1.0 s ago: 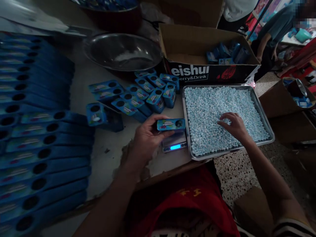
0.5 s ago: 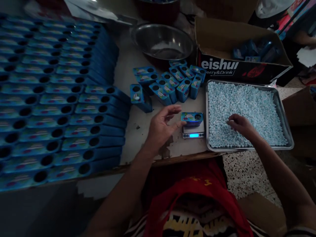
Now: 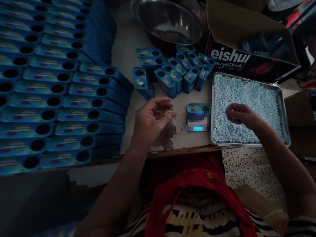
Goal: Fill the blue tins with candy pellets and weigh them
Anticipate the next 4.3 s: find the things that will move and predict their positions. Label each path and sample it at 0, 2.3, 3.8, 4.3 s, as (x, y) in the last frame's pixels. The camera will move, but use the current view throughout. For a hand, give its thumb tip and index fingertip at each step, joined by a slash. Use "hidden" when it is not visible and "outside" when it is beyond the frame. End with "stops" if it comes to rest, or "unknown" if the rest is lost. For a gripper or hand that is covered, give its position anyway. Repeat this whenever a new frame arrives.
blue candy tin: (198, 111) (112, 50) (100, 62) (100, 62)
blue candy tin: (142, 81) (142, 83) (202, 110) (202, 110)
left hand: (177, 113)/(170, 102) (114, 50)/(110, 31) (192, 100)/(192, 102) (194, 101)/(193, 96)
right hand: (224, 113)/(228, 114) (149, 75)/(149, 80) (248, 111)/(245, 114) (233, 109)/(232, 111)

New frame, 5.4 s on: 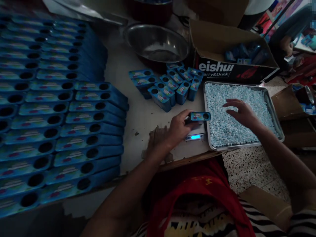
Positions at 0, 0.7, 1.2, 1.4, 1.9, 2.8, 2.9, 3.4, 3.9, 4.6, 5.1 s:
blue candy tin: (199, 117) (222, 108) (195, 121) (194, 122) (196, 121) (196, 121) (196, 121) (196, 121) (196, 121) (98, 57) (111, 80)
blue candy tin: (159, 97) (159, 97) (159, 97) (159, 97) (159, 97) (159, 97) (159, 97) (159, 97) (159, 97) (159, 98) (173, 118)
left hand: (196, 121)/(198, 113) (215, 110)/(215, 103) (193, 125)/(187, 116) (190, 127)/(183, 114) unknown
right hand: (223, 110)/(223, 107) (225, 112)/(221, 109) (210, 110)/(209, 116) (203, 117)/(203, 119) (206, 116)/(204, 118) (214, 103)/(218, 104) (220, 103)/(223, 102) (225, 109)/(224, 110) (223, 102)/(221, 104) (167, 98)/(160, 96) (177, 120)/(179, 113)

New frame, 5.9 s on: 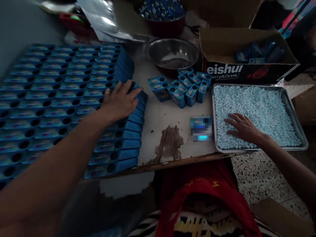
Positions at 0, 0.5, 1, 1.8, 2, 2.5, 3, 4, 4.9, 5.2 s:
blue candy tin: (201, 124) (201, 124) (201, 124) (224, 110) (225, 117) (199, 122) (199, 123) (199, 123) (123, 51) (132, 82)
blue candy tin: (192, 94) (192, 94) (192, 94) (192, 94) (192, 94) (192, 94) (192, 94) (192, 94) (191, 98) (199, 122)
left hand: (138, 98)/(139, 90) (159, 119)/(163, 108) (194, 131)/(189, 114) (220, 115)/(230, 116) (216, 114)/(225, 112) (201, 125)/(194, 117) (174, 131)/(168, 122) (194, 129)/(186, 110) (132, 52)/(127, 40) (143, 80)/(142, 78)
right hand: (227, 130)/(225, 121) (242, 116)/(243, 117) (239, 109)/(237, 112) (231, 108)/(226, 113) (231, 113)/(229, 114) (226, 115)/(227, 111) (213, 114)/(213, 113) (201, 116)/(206, 121) (194, 99)/(198, 100) (203, 122)/(208, 124)

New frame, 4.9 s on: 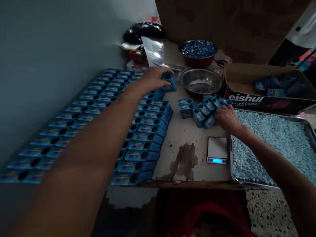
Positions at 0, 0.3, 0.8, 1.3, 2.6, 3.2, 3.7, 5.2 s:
blue candy tin: (168, 81) (166, 101) (162, 98) stops
blue candy tin: (211, 120) (217, 144) (221, 144) (221, 144) (246, 143) (250, 142) (219, 144) (219, 145)
left hand: (175, 82)/(172, 73) (175, 100)/(173, 98) (174, 140)/(175, 127) (194, 157)/(197, 149) (250, 148)/(247, 138) (250, 147)/(248, 138) (221, 150)/(216, 139) (196, 154)/(197, 145)
right hand: (214, 121)/(217, 122) (221, 145)/(226, 148) (246, 150)/(248, 141) (252, 153)/(251, 153) (290, 118)/(275, 129) (296, 126)/(284, 131) (256, 142)/(254, 144) (229, 144)/(226, 145)

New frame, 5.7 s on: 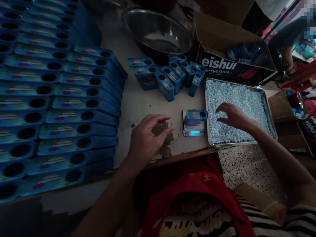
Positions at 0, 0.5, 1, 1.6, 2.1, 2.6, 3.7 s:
left hand: (171, 127)/(171, 119) (179, 123)/(178, 115) (171, 122)/(171, 116) (166, 122)/(167, 116) (168, 122)/(168, 117) (173, 124)/(174, 117) (182, 117)/(181, 108)
right hand: (216, 119)/(214, 114) (225, 122)/(223, 123) (216, 112)/(216, 112) (206, 114)/(198, 118) (223, 119)/(223, 115) (226, 125)/(222, 125) (208, 106)/(204, 104)

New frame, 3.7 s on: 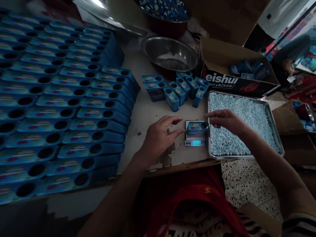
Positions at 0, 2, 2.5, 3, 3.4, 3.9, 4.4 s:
blue candy tin: (199, 96) (199, 96) (199, 96) (199, 96) (199, 96) (199, 128) (214, 116)
left hand: (184, 129)/(183, 120) (137, 72)/(135, 63) (158, 68)/(157, 60) (169, 138)/(177, 127) (177, 136)/(178, 122) (195, 135)/(194, 124) (217, 126)/(225, 128)
right hand: (209, 119)/(205, 117) (227, 124)/(226, 124) (235, 135)/(234, 134) (222, 127)/(219, 127) (212, 122)/(208, 124) (228, 128)/(226, 127) (227, 121)/(223, 122)

